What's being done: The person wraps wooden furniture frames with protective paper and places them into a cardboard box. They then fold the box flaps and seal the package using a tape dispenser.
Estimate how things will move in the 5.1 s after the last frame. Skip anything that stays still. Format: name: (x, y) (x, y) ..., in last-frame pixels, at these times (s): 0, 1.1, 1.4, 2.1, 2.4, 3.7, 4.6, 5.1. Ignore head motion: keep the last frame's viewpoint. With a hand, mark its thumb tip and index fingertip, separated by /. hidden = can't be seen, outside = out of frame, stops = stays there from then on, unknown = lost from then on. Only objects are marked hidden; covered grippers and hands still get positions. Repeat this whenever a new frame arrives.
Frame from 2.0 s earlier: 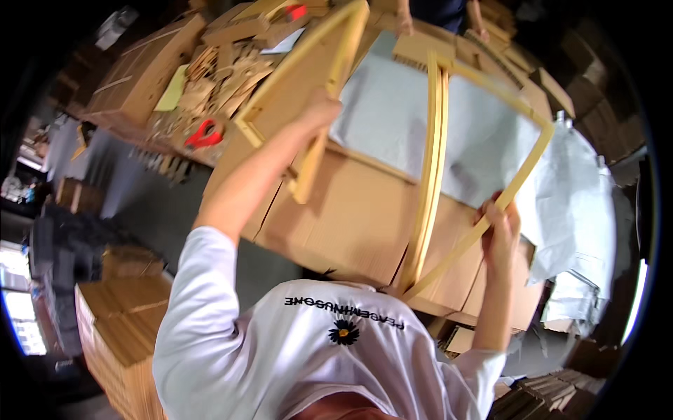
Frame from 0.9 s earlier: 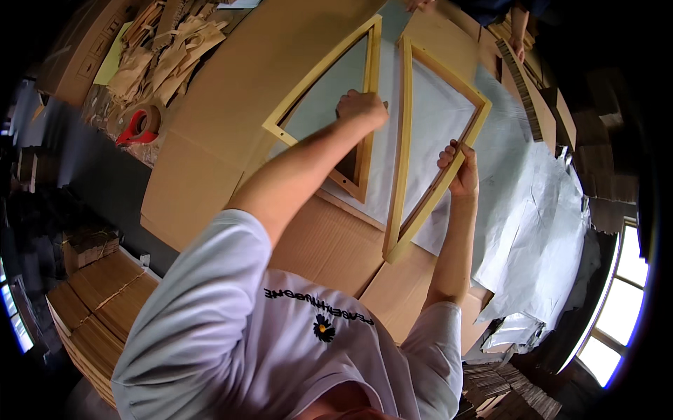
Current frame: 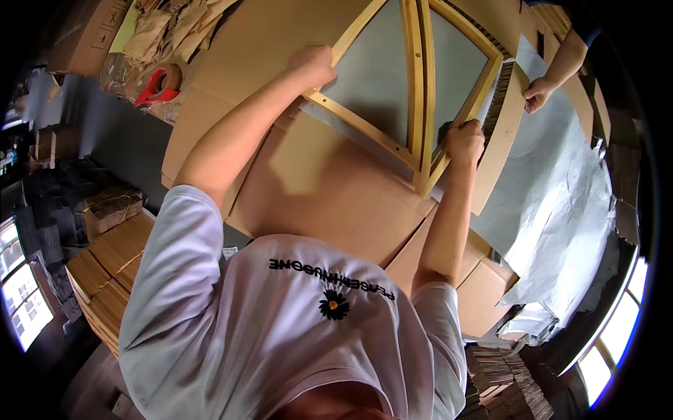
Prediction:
triangular wooden frame: (373, 89) (368, 78) (368, 80) (359, 69) (359, 65) hidden hidden hidden
triangular wooden frame: (454, 84) (442, 70) (442, 70) (442, 70) (442, 70) hidden hidden hidden
flat cardboard spacer strip: (502, 136) (473, 112) (479, 116) (479, 116) (479, 116) hidden hidden hidden
large white wrapping paper sheet: (505, 152) (505, 152) (505, 152) (505, 152) (533, 179) (426, 42) (382, 50) (390, 26)
small white paper scrap: hidden hidden hidden hidden hidden hidden (523, 235) (513, 322)
left hand: (330, 74)/(322, 66) (316, 78)/(308, 71) (316, 73)/(306, 66) (313, 69)/(308, 62) (316, 68)/(307, 60) (351, 48)/(299, 7) (239, 55)/(237, 55) (246, 44)/(223, 52)
right hand: (455, 123)/(467, 128) (467, 134)/(479, 127) (473, 145)/(494, 147) (400, 169)/(415, 171) (511, 257)/(508, 252) (590, 268)/(594, 268) (470, 235)/(507, 242) (483, 324)/(485, 322)

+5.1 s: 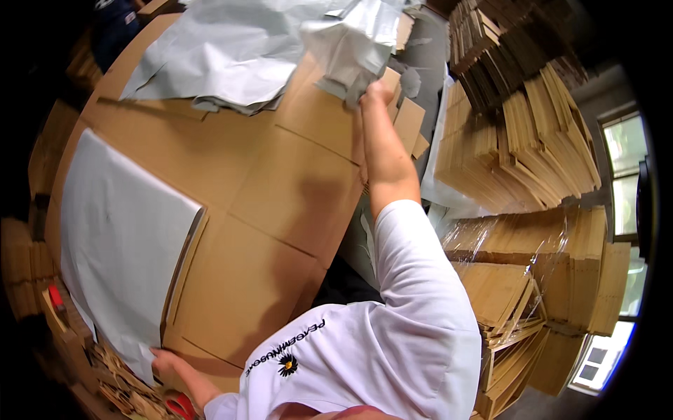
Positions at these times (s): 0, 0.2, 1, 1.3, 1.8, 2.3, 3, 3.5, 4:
large white wrapping paper sheet: (121, 241) (119, 246) (138, 255) (136, 262) (132, 267) (123, 277) (121, 262) (120, 256) (116, 262)
small white paper scrap: (350, 47) (362, 47) (367, 41) stops
short honeycomb cardboard strip: hidden hidden (428, 130) (203, 273) (177, 276) (173, 285) (175, 277) stops
left hand: (148, 345)/(157, 360) (153, 355)/(163, 368) (158, 351)/(166, 361) (157, 340)/(166, 348) (163, 344)/(168, 348) (175, 312)/(157, 316) (157, 353)/(167, 366) (154, 360)/(158, 363) (152, 353)/(159, 352)
right hand: (375, 80)/(373, 78) (358, 38)/(354, 32) (428, 144)/(418, 141) (228, 220)/(212, 214) (193, 231)/(181, 229) (178, 243)/(164, 242) (179, 275)/(170, 269) (177, 278)/(169, 271) (179, 281)/(170, 272)

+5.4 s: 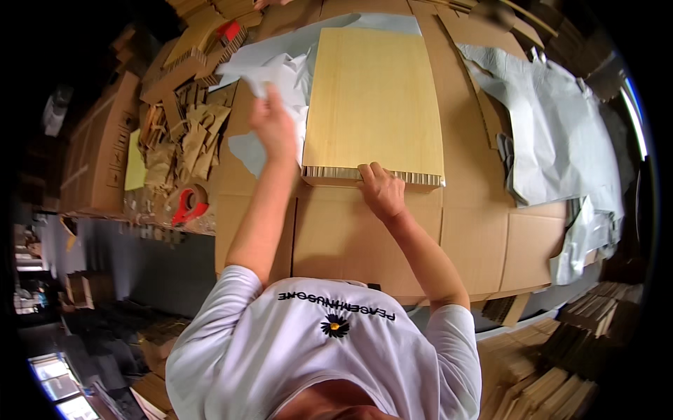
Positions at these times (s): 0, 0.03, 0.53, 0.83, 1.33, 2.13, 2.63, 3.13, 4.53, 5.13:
large white wrapping paper sheet: (282, 79) (286, 65) (356, 95) (369, 92) (382, 96) (382, 96) (382, 96) (382, 96) hidden hidden
large white wrapping paper sheet: (552, 126) (552, 126) (552, 126) (552, 126) (552, 126) (573, 135) (573, 126) (521, 114) (430, 107) (434, 106)
left hand: (272, 90)/(281, 108) (300, 86)/(303, 107) (406, 144)/(411, 134) (411, 170)/(409, 161) (418, 190)/(424, 181) (384, 185)/(402, 163) (387, 187)/(396, 169) (391, 179)/(400, 170) (386, 179)/(395, 167) (386, 175)/(390, 159)
right hand: (363, 182)/(367, 173) (362, 182)/(366, 173) (359, 185)/(361, 183) (359, 188)/(357, 178) (365, 198)/(364, 184) (560, 160)/(555, 157) (568, 138)/(563, 134) (458, 111)/(458, 107) (481, 162)/(471, 176) (469, 174)/(460, 188)

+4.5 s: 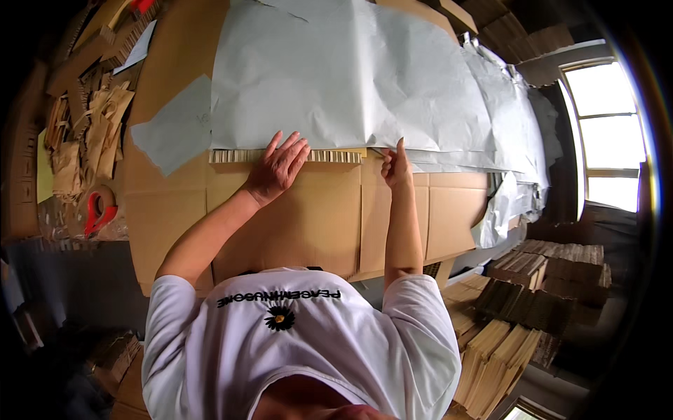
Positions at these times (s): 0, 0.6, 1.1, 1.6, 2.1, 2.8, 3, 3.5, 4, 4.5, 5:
short honeycomb cardboard strip: (287, 160) (287, 158) (281, 201) stops
large white wrapping paper sheet: (352, 84) (424, 115) stops
thick honeycomb cardboard block: hidden hidden hidden hidden (120, 354) (72, 343) (89, 345) (121, 346) (135, 359) (203, 204) (282, 249)
long honeycomb cardboard strip: hidden hidden hidden hidden hidden outside outside outside outside (122, 214) (149, 131)
left hand: (300, 161)/(311, 148) (300, 156)/(305, 139) (167, 275)/(141, 263) (143, 408)/(142, 412) (202, 382)/(209, 379) outside/(238, 419) (230, 416)/(238, 414) (253, 410)/(255, 408) outside (124, 275)/(125, 282) (168, 155)/(157, 146)
right hand: (401, 140)/(390, 153) (388, 151)/(378, 165) (196, 285)/(210, 286) (111, 379)/(111, 373) (119, 365)/(110, 370) (87, 349)/(77, 345) (105, 355)/(93, 350) (148, 354)/(127, 348) (179, 359)/(147, 343) (264, 273)/(270, 239) (347, 241)/(366, 213)

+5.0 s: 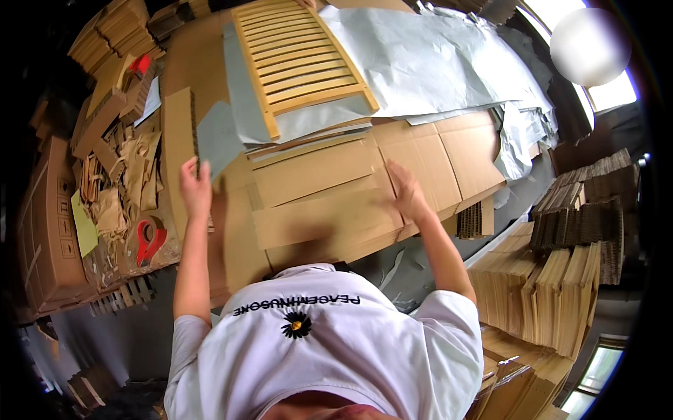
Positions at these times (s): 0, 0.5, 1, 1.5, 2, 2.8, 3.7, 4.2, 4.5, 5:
large white wrapping paper sheet: (405, 68) (384, 71) (403, 67) (386, 49) (356, 29) (294, 54) (266, 61) (213, 96) (213, 93) (242, 66)
brown paper packet: hidden hidden (138, 170) (140, 172) (114, 191) (336, 136) (325, 124) stops
left hand: (204, 165)/(192, 163) (266, 138)/(254, 130) (167, 159)/(160, 159) (142, 202)/(132, 192) (126, 215)/(131, 220) (318, 123)/(317, 129) (279, 96)/(242, 86) (197, 137)/(202, 136) (198, 129)/(204, 122) (294, 99)/(294, 83)
right hand: (381, 194)/(388, 164) (434, 108)/(428, 115) (447, 91)/(452, 94) (442, 36)/(443, 35) (291, 68)/(294, 67) (352, 127)/(354, 127) (355, 134)/(345, 127) (330, 135)/(319, 121) (328, 128)/(319, 115) (314, 102)/(327, 70)

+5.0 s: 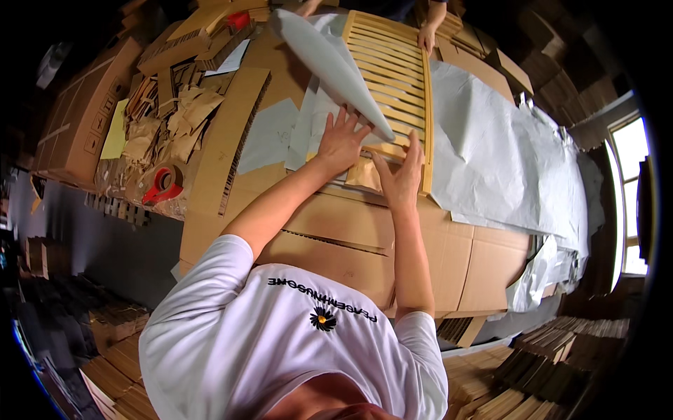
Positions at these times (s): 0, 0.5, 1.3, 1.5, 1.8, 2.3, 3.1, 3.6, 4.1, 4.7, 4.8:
large white wrapping paper sheet: (331, 79) (403, 87) (403, 87) (403, 87) (403, 87) (403, 87) (403, 87) hidden hidden hidden hidden
large slatted wooden panel: hidden outside outside outside outside (84, 403) (371, 110) (398, 107) (388, 140) (371, 152) (361, 161)
left hand: (361, 142)/(369, 125) (259, 215)/(253, 195) outside outside outside (89, 370)/(88, 357) (265, 114)/(269, 121) (330, 82)/(327, 91) (327, 100)/(312, 107) (327, 104)/(312, 109) (316, 101)/(309, 111)
right hand: (376, 159)/(406, 135) (413, 136)/(409, 133) (125, 367)/(122, 365) (124, 404)/(113, 393) (137, 405)/(137, 392) (104, 361)/(119, 356) (394, 178)/(399, 164) (433, 147)/(427, 148) (425, 168)/(426, 166) (422, 169)/(429, 175) (431, 177)/(434, 175)

